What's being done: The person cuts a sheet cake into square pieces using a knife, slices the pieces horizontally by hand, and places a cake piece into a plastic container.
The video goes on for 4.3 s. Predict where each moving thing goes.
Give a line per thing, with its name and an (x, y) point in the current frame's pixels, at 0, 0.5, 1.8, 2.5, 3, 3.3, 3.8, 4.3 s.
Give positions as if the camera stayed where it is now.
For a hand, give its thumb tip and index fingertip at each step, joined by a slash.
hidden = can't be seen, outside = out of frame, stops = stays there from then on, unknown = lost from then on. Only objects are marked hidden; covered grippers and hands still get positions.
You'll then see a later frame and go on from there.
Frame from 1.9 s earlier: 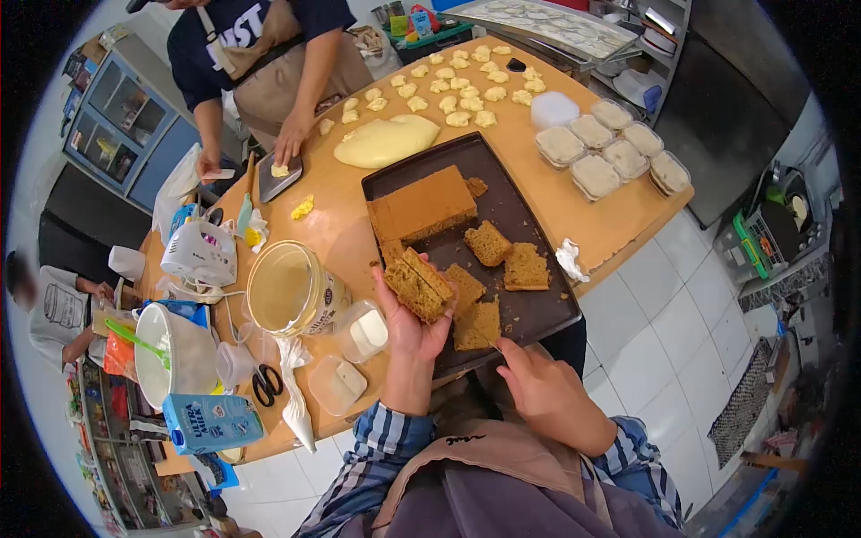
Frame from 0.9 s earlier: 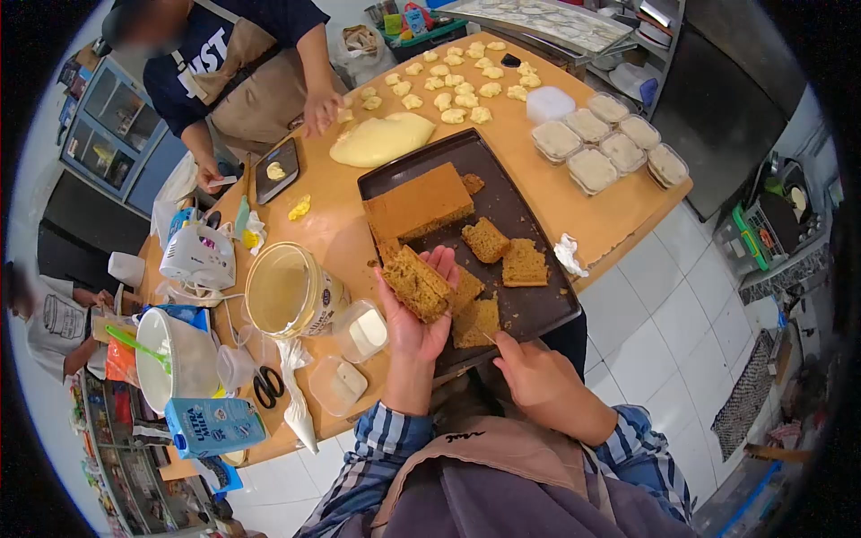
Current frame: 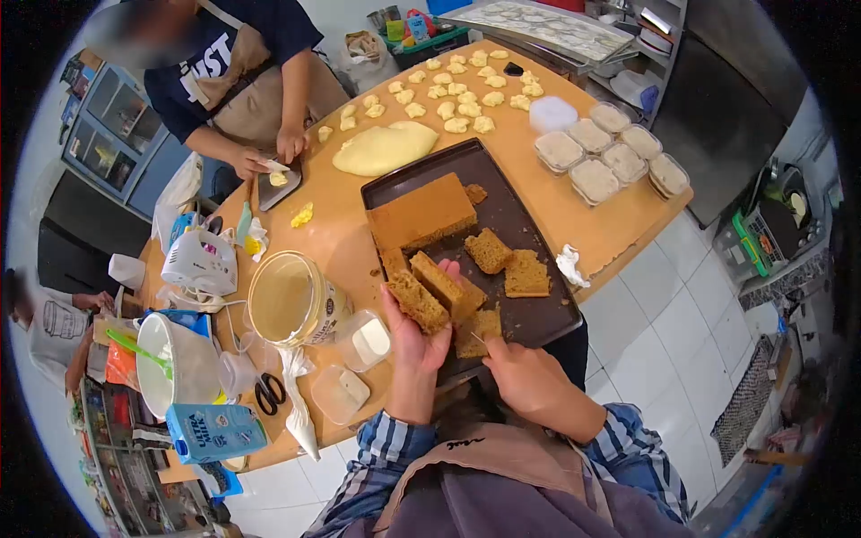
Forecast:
serrated knife with black handle: (475, 335) (473, 323) (459, 359) (461, 358) (463, 357) (454, 350) (457, 341) (461, 325)
thin cake slice with smooth brown crust: (437, 280) (467, 258) (476, 260) stops
left hand: (377, 283)/(423, 260) (377, 282)/(412, 264) (342, 308)/(394, 284) (363, 317)/(401, 269) (366, 311)/(396, 270) (371, 310)/(395, 272) (380, 307)/(405, 273) (395, 293)/(422, 271)
right hand: (489, 364)/(493, 344) (499, 362)/(502, 349) (508, 416)/(502, 385) (506, 413)/(501, 383) (505, 413)/(501, 381) (500, 410)/(498, 379) (500, 403)/(497, 371) (508, 394)/(505, 363)

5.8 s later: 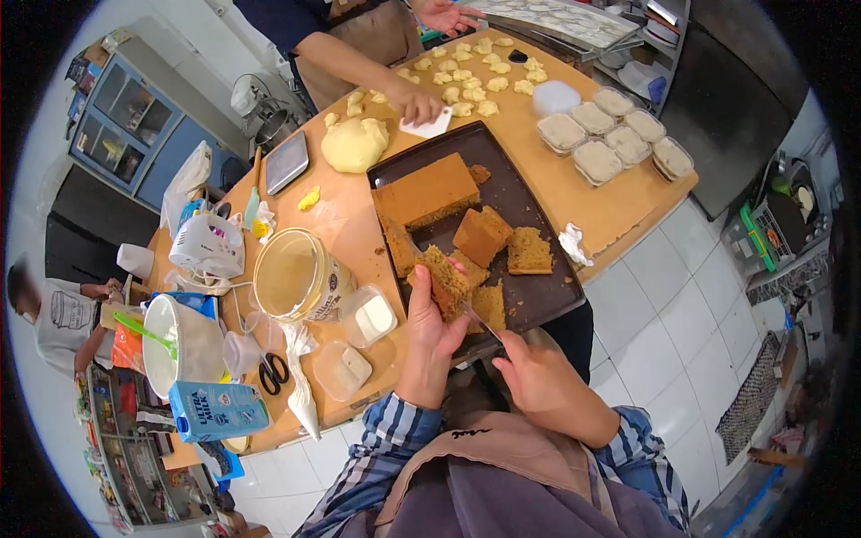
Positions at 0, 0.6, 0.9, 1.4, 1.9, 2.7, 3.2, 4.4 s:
serrated knife with black handle: (480, 321) (477, 326) (476, 325) (471, 327) (463, 334) (456, 324) (474, 329) (584, 271)
square brown cake piece: (444, 281) (445, 282) (447, 280) (448, 281) (439, 289) (447, 276) (443, 266) (510, 288)
left hand: (409, 269)/(437, 258) (408, 268)/(438, 259) (407, 268)/(440, 258) (411, 273)/(445, 261) (385, 273)/(431, 258) (378, 266)/(437, 243) (376, 253)/(431, 234) (382, 254)/(375, 241)
right hand: (497, 364)/(504, 345) (491, 362)/(501, 348) (486, 361)/(498, 349) (480, 360)/(491, 347) (478, 370)/(487, 356) (482, 349)/(457, 351) (521, 370)/(488, 370) (587, 330)/(573, 309)

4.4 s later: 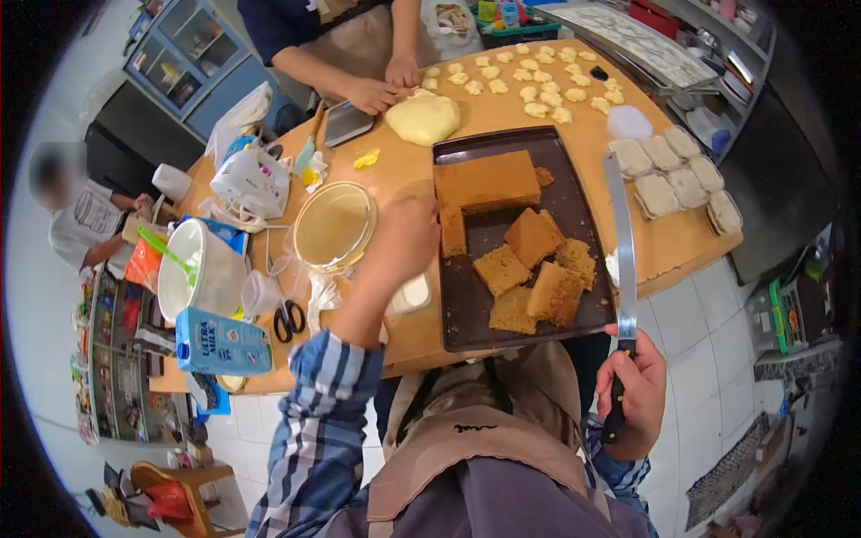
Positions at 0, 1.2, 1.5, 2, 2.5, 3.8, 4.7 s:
serrated knife with black handle: (627, 296) (624, 298) (560, 305) (532, 303) (531, 314) (637, 240) (621, 237)
left hand: (435, 229)/(432, 215) (431, 218)/(431, 216) (484, 249)/(483, 239) (510, 257)/(512, 244) (493, 243)/(492, 239) (525, 178)/(513, 168) (523, 190)/(512, 174)
right hand: (616, 353)/(607, 330) (610, 358)/(604, 334) (553, 353)/(548, 331) (533, 359)/(522, 338) (542, 376)/(531, 358) (660, 270)/(658, 251) (639, 264)/(637, 252)

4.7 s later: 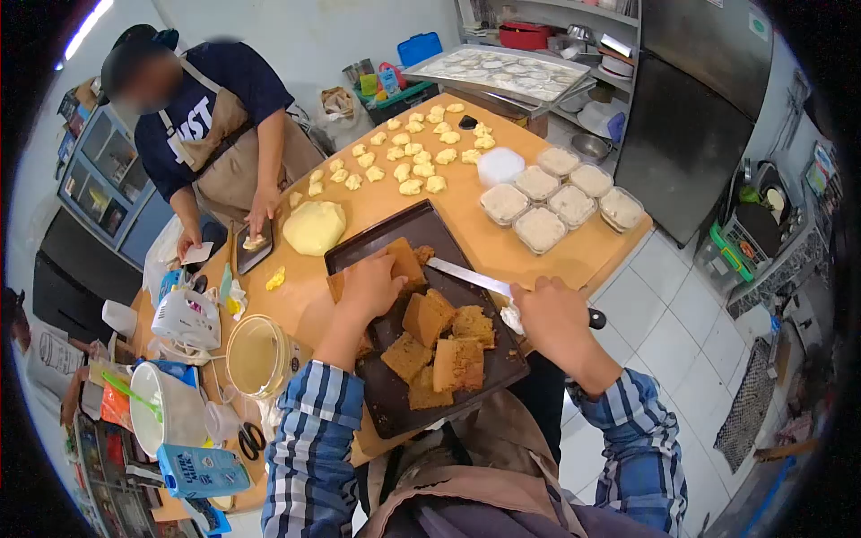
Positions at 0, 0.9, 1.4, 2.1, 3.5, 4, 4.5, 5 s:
serrated knife with black handle: (504, 289) (511, 307) (535, 310) (520, 288) (508, 282) (492, 285) (508, 280) (498, 278)
small brown cake scrap: (424, 254) (398, 268) (377, 366) (370, 373) stops
left hand: (404, 278)/(393, 265) (413, 268)/(412, 259) (387, 374)/(386, 357) (402, 281)/(388, 266) (407, 285)/(394, 267) (407, 283)/(393, 268) (405, 281)/(393, 267) (405, 280)/(392, 259)
right hand: (531, 307)/(527, 296) (543, 330)/(531, 305) (567, 333)/(563, 314) (547, 296)/(548, 289) (536, 290)/(530, 279) (516, 290)/(510, 283) (535, 287)/(531, 277) (523, 286)/(518, 278)

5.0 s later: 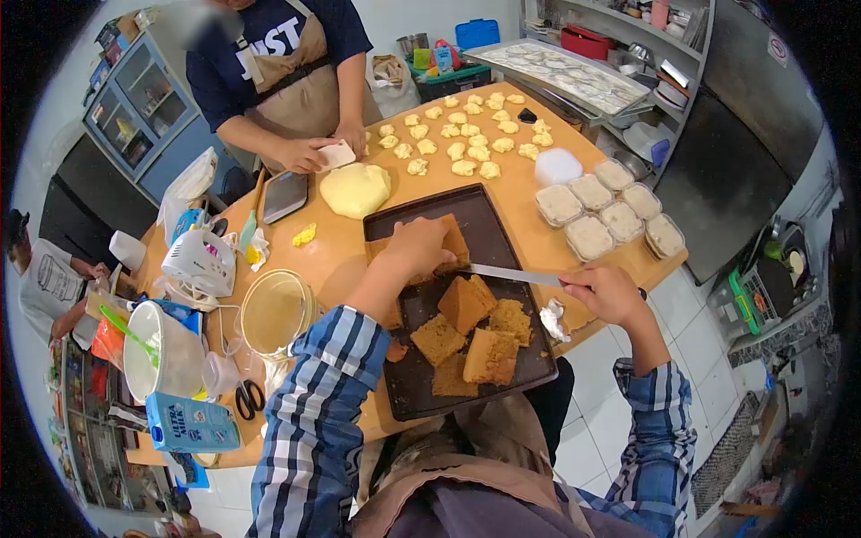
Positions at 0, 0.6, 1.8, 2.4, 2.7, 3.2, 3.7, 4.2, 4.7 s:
serrated knife with black handle: (545, 278) (541, 273) (544, 279) (544, 282) (549, 284) (538, 287) (518, 279) (517, 281) (533, 281)
right hand: (569, 292)/(564, 282) (564, 286)/(560, 279) (565, 291)/(561, 284) (569, 296)/(566, 287) (572, 300)/(572, 293) (555, 304)/(559, 301) (538, 295)/(541, 293) (535, 297)/(537, 294) (550, 296)/(555, 298)

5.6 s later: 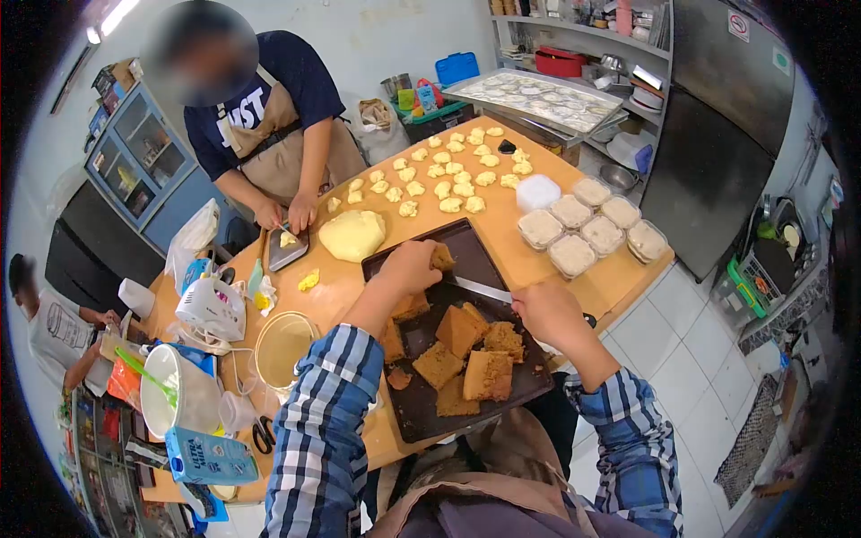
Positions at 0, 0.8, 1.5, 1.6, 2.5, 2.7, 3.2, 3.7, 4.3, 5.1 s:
serrated knife with black handle: (500, 295) (520, 309) (508, 354) (511, 361) (534, 359) (538, 341) (526, 274) (455, 275) (482, 300) (513, 368)
thick brown cake block: (440, 257) (440, 266) (396, 320) (401, 320) (397, 337) (397, 338) (410, 349) (432, 351) (432, 344) (407, 348)
left hand: (437, 275)/(434, 250) (406, 261)/(395, 263) (362, 313)/(406, 298) (356, 318)/(403, 299) (340, 331)/(388, 304) (341, 334)/(390, 307) (349, 340)/(398, 313) (395, 336)/(419, 331) (395, 354)/(418, 331) (395, 351)/(396, 331)
right hand: (517, 305)/(522, 305) (535, 321)/(535, 311) (531, 372)/(526, 352) (537, 381)/(530, 359) (584, 395)/(586, 372) (584, 387)/(590, 361) (477, 384)/(488, 344) (426, 370)/(444, 319) (438, 329)/(442, 319) (507, 403)/(509, 382)

